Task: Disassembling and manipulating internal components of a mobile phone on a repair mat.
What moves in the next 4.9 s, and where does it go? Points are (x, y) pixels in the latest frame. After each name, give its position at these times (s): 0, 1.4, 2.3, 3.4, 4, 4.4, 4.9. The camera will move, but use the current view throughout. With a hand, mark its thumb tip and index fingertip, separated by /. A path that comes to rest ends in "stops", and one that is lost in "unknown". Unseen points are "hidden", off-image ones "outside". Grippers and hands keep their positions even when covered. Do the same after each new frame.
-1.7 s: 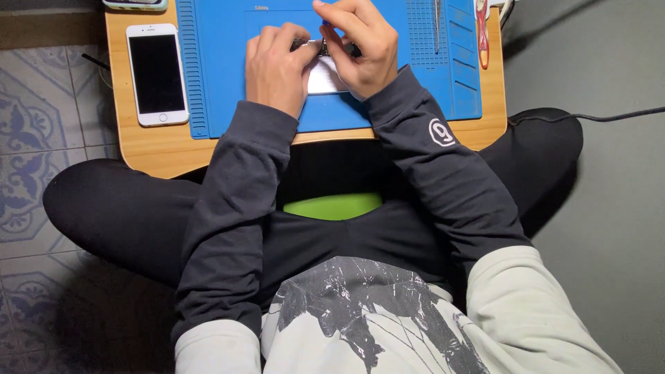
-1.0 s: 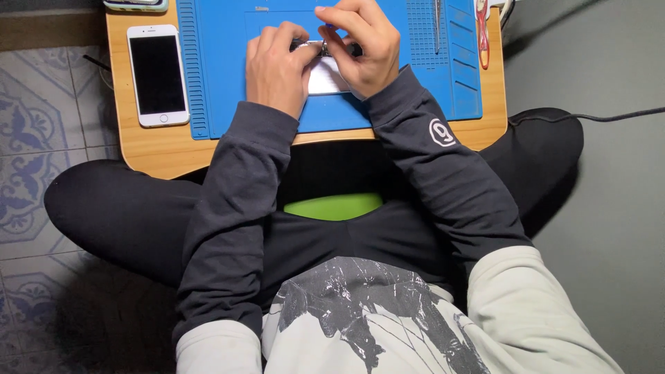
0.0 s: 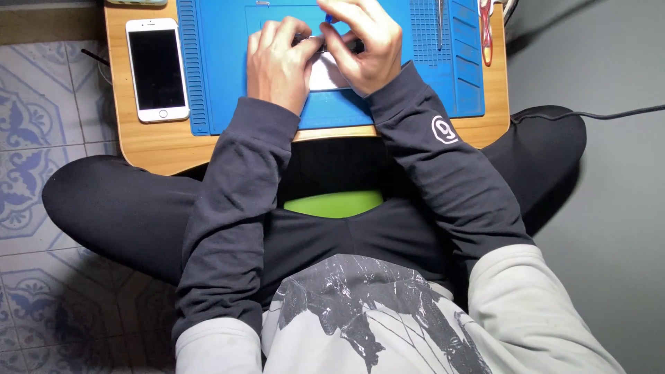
blue-handled screwdriver: (328, 22) (332, 14) (341, 14) outside outside outside hidden
left hand: (317, 49)/(320, 39) (315, 46)/(318, 39) (323, 52)/(322, 50) (329, 50)/(323, 49) (330, 57)/(329, 57) (338, 67)/(328, 67) (341, 63)/(330, 65)
right hand: (325, 21)/(321, 3) (331, 16)/outside (333, 20)/outside outside outside (434, 5)/outside (443, 5)/(433, 10)

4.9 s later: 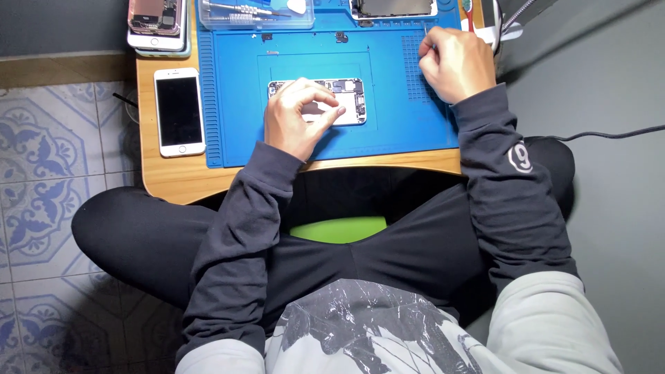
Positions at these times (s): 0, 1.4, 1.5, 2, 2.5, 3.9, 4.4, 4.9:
curved metal tweezers: hidden (415, 49) (404, 59) (392, 74) (390, 75) (410, 86) (407, 89) (413, 85)
left hand: (342, 105)/(333, 107) (343, 102)/(345, 98) (345, 104)/(345, 97) (349, 105)/(346, 99) (348, 104)/(345, 104) (312, 95)/(317, 87) stops
right hand: (433, 52)/(424, 56) (391, 66)/(386, 64) (383, 75)/(377, 76) (372, 88)/(369, 86) (371, 86)/(366, 90) (393, 88)/(393, 94) (390, 91)/(391, 94) (395, 84)/(395, 89)

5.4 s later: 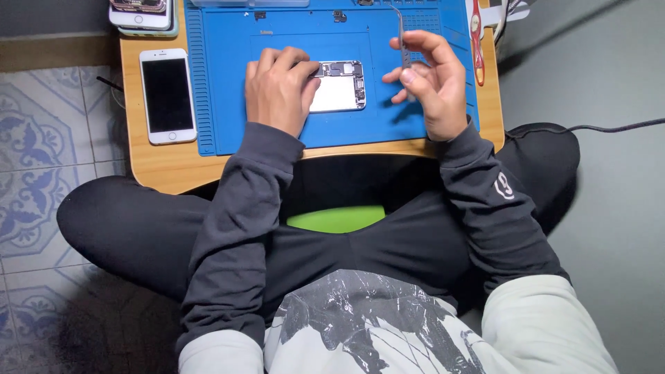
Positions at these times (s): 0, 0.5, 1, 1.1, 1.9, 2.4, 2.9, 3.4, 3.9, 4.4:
curved metal tweezers: (404, 54) (375, 69) (346, 88) (346, 89) (346, 91) (347, 89) (350, 89) (345, 89) (342, 87) (348, 85)
right hand: (403, 69)/(404, 42) (361, 71)/(357, 61) (344, 85)/(341, 77) (344, 85)/(341, 78) (344, 90)/(339, 84) (345, 87)/(346, 77) (346, 88)/(348, 84) (343, 87)/(348, 85) (344, 88)/(346, 84) (347, 80)/(349, 78)

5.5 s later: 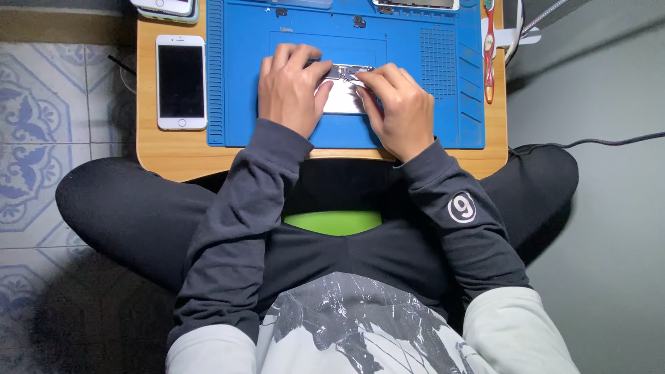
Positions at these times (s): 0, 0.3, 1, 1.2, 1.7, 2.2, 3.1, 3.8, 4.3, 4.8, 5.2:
curved metal tweezers: (363, 86) (345, 87) (353, 64) (346, 65) (345, 67) (347, 66) hidden (344, 65) stops
left hand: (327, 83)/(326, 64) (305, 96)/(283, 63) (321, 77)/(312, 62) stops
right hand: (359, 88)/(358, 79) (340, 89)/(342, 82) (352, 65)/(347, 59) (345, 62)/(338, 61) (344, 63)/(337, 65) (343, 63)/(336, 64) (334, 59)/(346, 59) (337, 59)/(343, 60) (332, 61)/(338, 60) (340, 54)/(344, 57) (333, 57)/(338, 60)

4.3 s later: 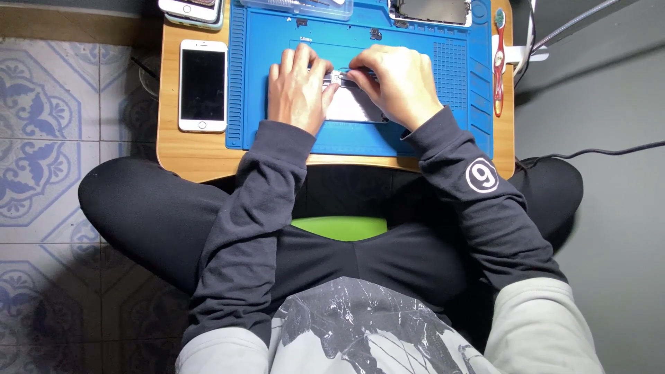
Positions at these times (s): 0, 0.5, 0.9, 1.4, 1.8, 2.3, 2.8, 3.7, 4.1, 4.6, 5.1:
curved metal tweezers: (359, 73) (363, 69) (359, 70) (373, 49) (517, 38) (492, 52) (455, 46) (355, 93) (353, 93) (354, 94) (358, 96)
small white plate piece: (336, 77) (335, 76) (335, 75) (350, 51) (499, 39) (497, 41) (493, 43) (483, 47) stops
left hand: (336, 83)/(326, 71) (335, 85)/(325, 71) (335, 84)/(327, 71) (335, 85)/(326, 79) (337, 84)/(333, 79) (337, 83)/(332, 77) (334, 81)/(329, 74) (322, 100)/(309, 74) (322, 97)/(306, 74) (319, 87)/(301, 68) (310, 77)/(302, 67)
right hand: (349, 69)/(355, 68) (357, 63)/(361, 65) (350, 65)/(355, 68) (370, 40)/(378, 44) (510, 27)/(511, 30) (496, 52)/(500, 51) (430, 53)/(432, 41) (353, 84)/(356, 80) (353, 80)/(356, 80) (348, 81)/(355, 80) (348, 82)/(352, 68)

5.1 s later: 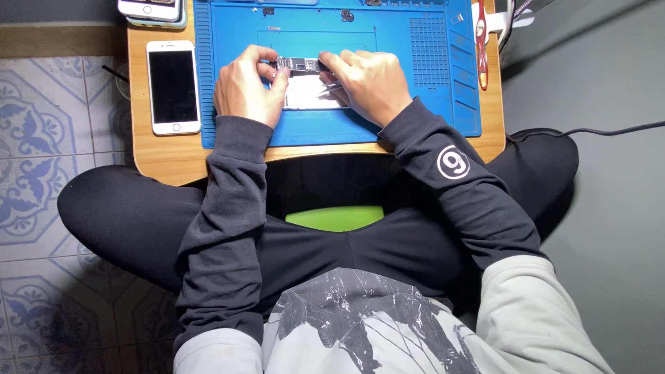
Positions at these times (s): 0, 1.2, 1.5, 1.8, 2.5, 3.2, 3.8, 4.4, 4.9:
curved metal tweezers: (335, 84) (333, 82) (331, 82) (332, 83) (369, 61) (380, 62) (409, 63) (413, 68) (411, 70)
phone logic board: (301, 64) (301, 64) (300, 63) (304, 61) (315, 69) (330, 75) (360, 80) (364, 91) (363, 93)
left hand: (283, 68)/(274, 59) (280, 65)/(277, 54) (279, 65)/(278, 51) (280, 64)/(280, 47) (292, 63)/(287, 68) (321, 73)/(319, 66) (337, 91)/(339, 88) (341, 114)/(343, 116) (338, 113)/(344, 109)
right hand: (322, 70)/(326, 55) (321, 69)/(327, 60) (321, 70)/(328, 60) (322, 70)/(328, 60) (362, 63)/(365, 58) (347, 83)/(348, 67) (378, 78)/(383, 83) (383, 87)/(427, 88) (379, 90)/(404, 96)

